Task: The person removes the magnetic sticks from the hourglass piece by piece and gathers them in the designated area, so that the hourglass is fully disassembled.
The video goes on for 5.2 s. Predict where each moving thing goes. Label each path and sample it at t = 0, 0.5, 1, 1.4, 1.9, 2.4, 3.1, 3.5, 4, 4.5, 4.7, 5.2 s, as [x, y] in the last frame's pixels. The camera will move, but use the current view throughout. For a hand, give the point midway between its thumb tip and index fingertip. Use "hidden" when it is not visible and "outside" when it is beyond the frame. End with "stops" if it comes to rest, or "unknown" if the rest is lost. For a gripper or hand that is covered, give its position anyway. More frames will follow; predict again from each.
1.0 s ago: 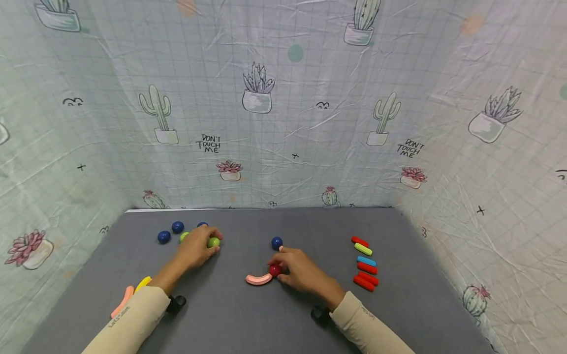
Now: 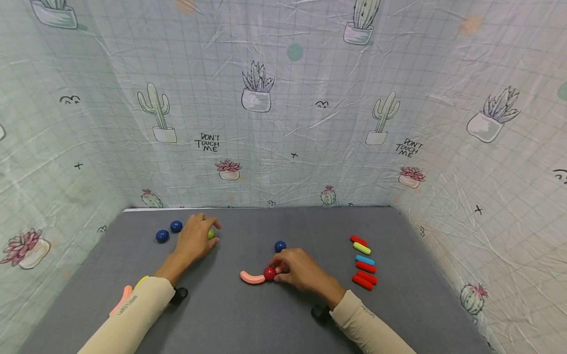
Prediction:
pink curved magnetic stick: [252, 279] [252, 278] [250, 281] [231, 279] [200, 278] [176, 278] stops
red ball: [270, 273] [266, 273] [265, 274] [266, 273] [262, 273] [258, 274] [251, 274] [248, 273] [220, 249] [195, 223] stops
pink curved magnetic stick: hidden [277, 270] [278, 271] [279, 269] [277, 271] [274, 276] [269, 279] [266, 280] stops
dark blue ball: [280, 247] [282, 247] [283, 249] [283, 248] [283, 251] [283, 257] [283, 266] stops
left hand: [217, 235] [256, 276] [254, 281] [238, 280] [204, 281] [181, 278] [249, 278] [253, 278] [223, 251] [198, 224] [194, 221] [194, 223]

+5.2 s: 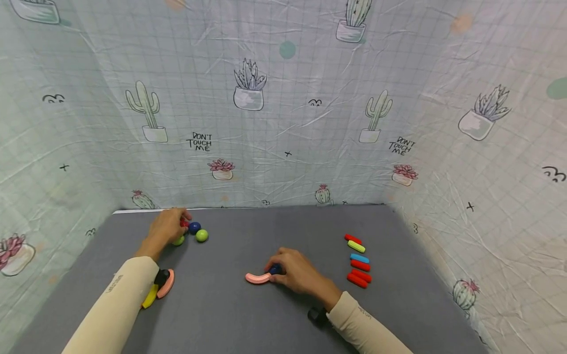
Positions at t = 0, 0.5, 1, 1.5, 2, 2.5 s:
pink curved magnetic stick: [258, 279] [255, 280] [255, 280] [247, 288] [196, 287] [178, 291]
dark blue ball: [276, 269] [272, 269] [270, 269] [266, 269] [259, 265] [230, 243]
left hand: [186, 224] [222, 241] [254, 283] [249, 289] [198, 289] [177, 294]
right hand: [264, 277] [263, 275] [265, 273] [260, 272] [253, 267] [225, 246]

